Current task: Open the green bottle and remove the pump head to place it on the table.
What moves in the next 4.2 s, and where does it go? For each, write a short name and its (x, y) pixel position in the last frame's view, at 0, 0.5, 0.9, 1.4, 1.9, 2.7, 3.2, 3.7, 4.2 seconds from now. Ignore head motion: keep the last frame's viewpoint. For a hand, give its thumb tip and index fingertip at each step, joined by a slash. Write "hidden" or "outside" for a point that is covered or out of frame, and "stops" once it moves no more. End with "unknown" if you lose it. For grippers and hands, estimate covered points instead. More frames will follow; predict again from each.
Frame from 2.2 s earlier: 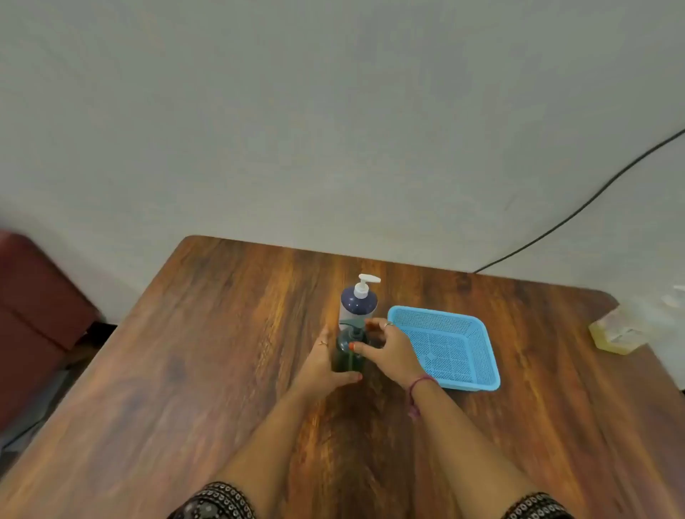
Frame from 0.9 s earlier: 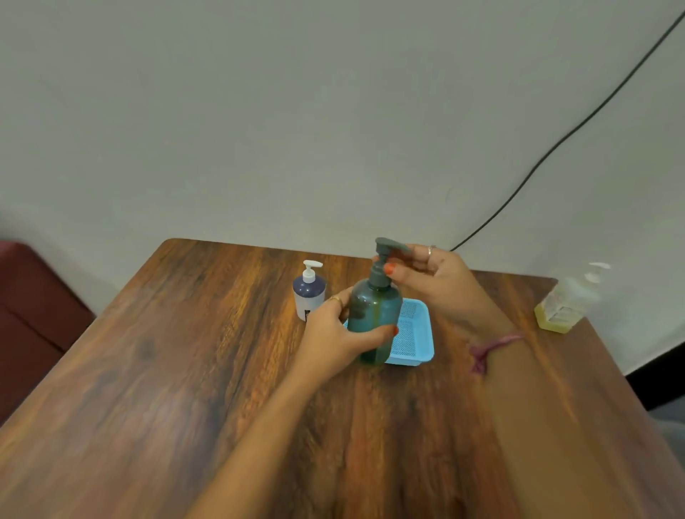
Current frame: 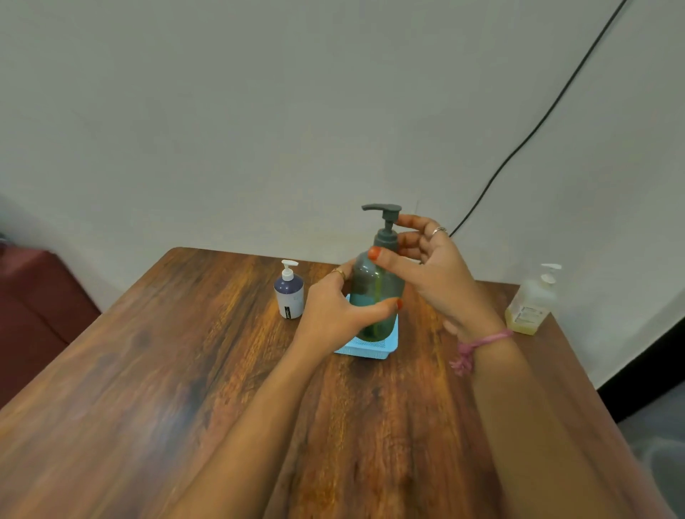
green translucent bottle: (376, 295) (388, 299) (394, 301) (388, 304) (369, 310) (362, 309) (325, 322) (291, 347) (292, 366)
dark green pump head with yellow tube: (387, 227) (394, 229) (403, 227) (413, 217) (443, 208) (459, 201) (420, 281) (376, 372) (351, 424)
left hand: (395, 301)/(381, 270) (407, 303)/(390, 270) (414, 305)/(397, 272) (407, 309)/(392, 269) (385, 323)/(361, 286) (377, 322)/(351, 288) (341, 341)/(319, 305) (310, 367)/(289, 336) (306, 384)/(287, 354)
right hand: (369, 252)/(389, 219) (396, 248)/(403, 215) (384, 250)/(405, 213) (407, 239)/(414, 215) (438, 217)/(441, 202) (457, 208)/(458, 197) (412, 284)/(422, 274) (361, 370)/(375, 361) (334, 423)/(345, 415)

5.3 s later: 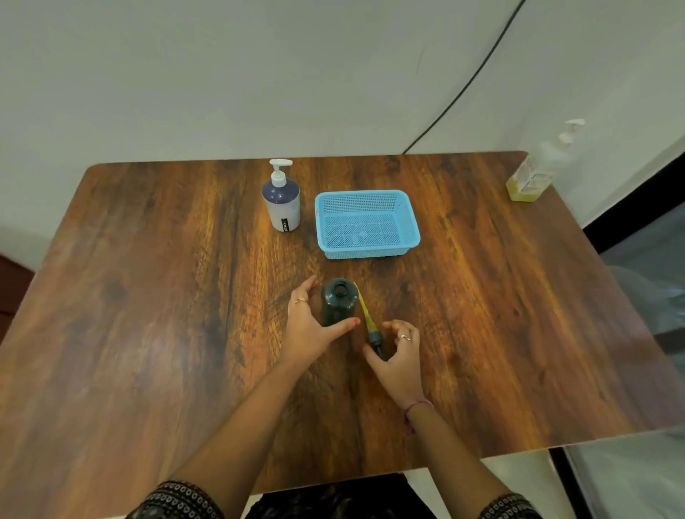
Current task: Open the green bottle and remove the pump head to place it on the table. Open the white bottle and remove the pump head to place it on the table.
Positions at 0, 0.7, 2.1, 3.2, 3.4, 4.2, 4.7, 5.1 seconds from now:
white square bottle with yellow liquid: (536, 172) (536, 172) (533, 175) (468, 208) (443, 226) (465, 222) stops
white pump head with tube: (567, 135) (567, 135) (567, 136) (519, 128) (499, 150) (529, 135) (531, 139) (544, 141)
left hand: (357, 319)/(314, 276) (383, 223)/(390, 223) (554, 183)/(532, 156) (504, 211)/(469, 172) (482, 229)/(440, 185) (513, 228)/(465, 181) (512, 231)/(473, 183) (520, 233)/(470, 179)
right hand: (365, 346)/(379, 328) (444, 293)/(451, 279) (555, 146)/(562, 140) (508, 147)/(503, 122) (483, 172)/(493, 129) (506, 155)/(516, 114) (502, 164)/(499, 129) (501, 162)/(508, 131)

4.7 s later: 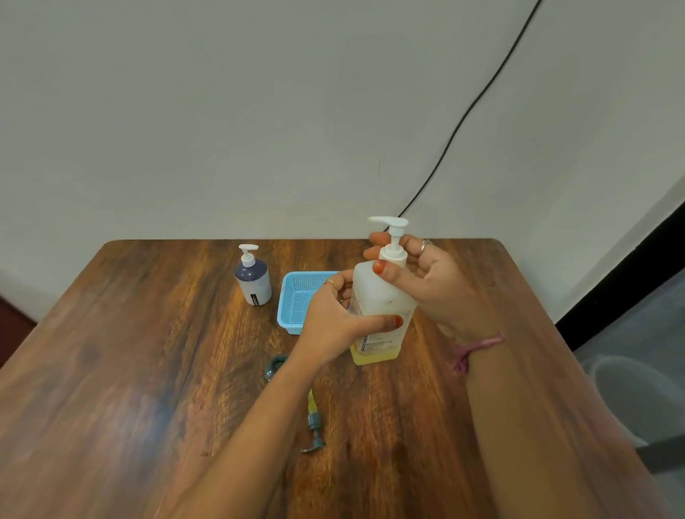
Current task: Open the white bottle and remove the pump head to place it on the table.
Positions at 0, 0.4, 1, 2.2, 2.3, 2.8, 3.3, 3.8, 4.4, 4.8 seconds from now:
white square bottle with yellow liquid: (382, 310) (380, 312) (375, 317) (363, 340) (363, 340) (360, 338) (356, 333) (354, 334) (357, 339) (350, 342)
white pump head with tube: (393, 248) (399, 251) (392, 253) (448, 197) (454, 193) (471, 190) (488, 185) (498, 185) (491, 197) (495, 230)
left hand: (399, 322)/(369, 277) (400, 325)/(369, 274) (391, 326)/(361, 277) (383, 347)/(353, 300) (383, 347)/(353, 301) (380, 346)/(350, 294) (373, 344)/(345, 294) (370, 346)/(344, 294) (373, 351)/(346, 297) (365, 355)/(340, 308)
right hand: (376, 265)/(373, 238) (368, 265)/(380, 240) (383, 279)/(379, 222) (440, 203)/(451, 174) (446, 197)/(459, 172) (463, 192)/(468, 177) (482, 183)/(483, 176) (494, 180)/(494, 177) (488, 193)/(487, 190) (497, 232)/(503, 222)

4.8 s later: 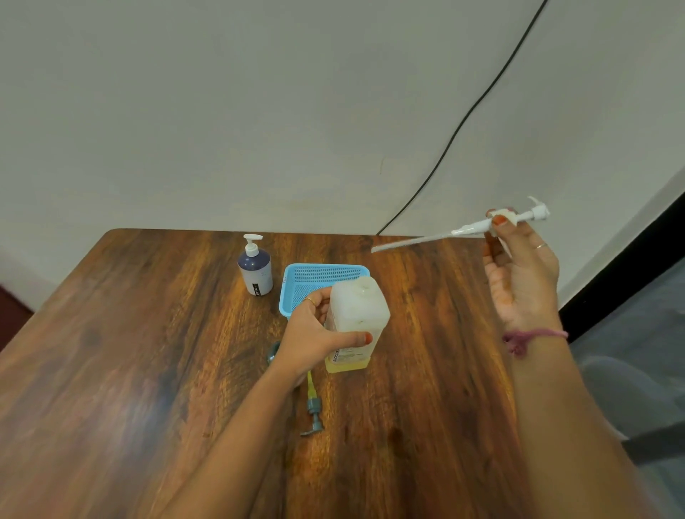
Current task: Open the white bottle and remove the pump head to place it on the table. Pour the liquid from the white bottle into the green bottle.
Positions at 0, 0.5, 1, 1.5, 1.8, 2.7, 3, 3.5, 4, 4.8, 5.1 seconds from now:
green translucent bottle: (274, 354) (274, 354) (274, 354) (274, 354) (274, 354) (274, 354) (284, 366) (280, 364) (272, 298) (296, 170) (290, 144)
white square bottle with yellow liquid: (355, 323) (362, 335) (368, 351) (368, 355) (363, 356) (362, 358) (361, 356) (362, 358) (359, 316) (375, 139) (379, 103)
white pump head with tube: (493, 223) (440, 353) (409, 400) (407, 405) (407, 402) (414, 394) stops
left hand: (369, 337)/(345, 293) (373, 355)/(352, 311) (378, 373)/(358, 332) (377, 377)/(357, 337) (372, 378)/(347, 337) (299, 417)/(275, 401) (297, 393)/(258, 365) (292, 383)/(273, 353) (284, 322)/(262, 286) (312, 189)/(279, 140) (309, 165)/(268, 109)
right hand: (496, 223)/(502, 214) (435, 357)/(447, 353) (404, 413)/(409, 410) (395, 425)/(402, 410) (389, 428)/(399, 408) (360, 380)/(386, 336) (336, 380)/(373, 342) (342, 373)/(375, 356) (339, 329)/(368, 322) (354, 178)/(383, 136) (364, 154)/(392, 82)

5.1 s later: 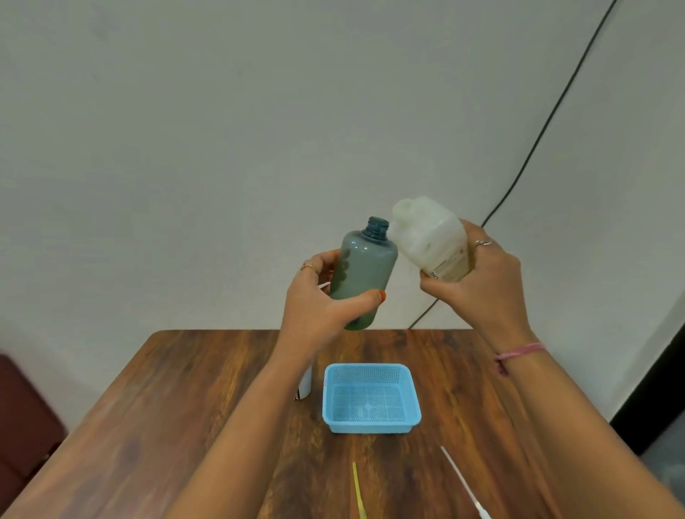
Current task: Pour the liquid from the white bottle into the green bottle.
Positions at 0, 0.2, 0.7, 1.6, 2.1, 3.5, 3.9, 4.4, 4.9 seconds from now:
green translucent bottle: (362, 275) (361, 273) (363, 277) (365, 285) (364, 287) stops
white square bottle with yellow liquid: (432, 240) (432, 231) (434, 226) (441, 221) stops
left hand: (381, 293)/(344, 249) (379, 292)/(341, 246) (384, 300)/(345, 249) (387, 310)/(346, 258) (388, 312)/(346, 260) (385, 312)/(343, 264) stops
right hand: (422, 278)/(441, 223) (423, 271)/(445, 209) (437, 269)/(452, 196) (448, 262)/(458, 190) (449, 259)/(457, 188) (446, 256)/(452, 187) stops

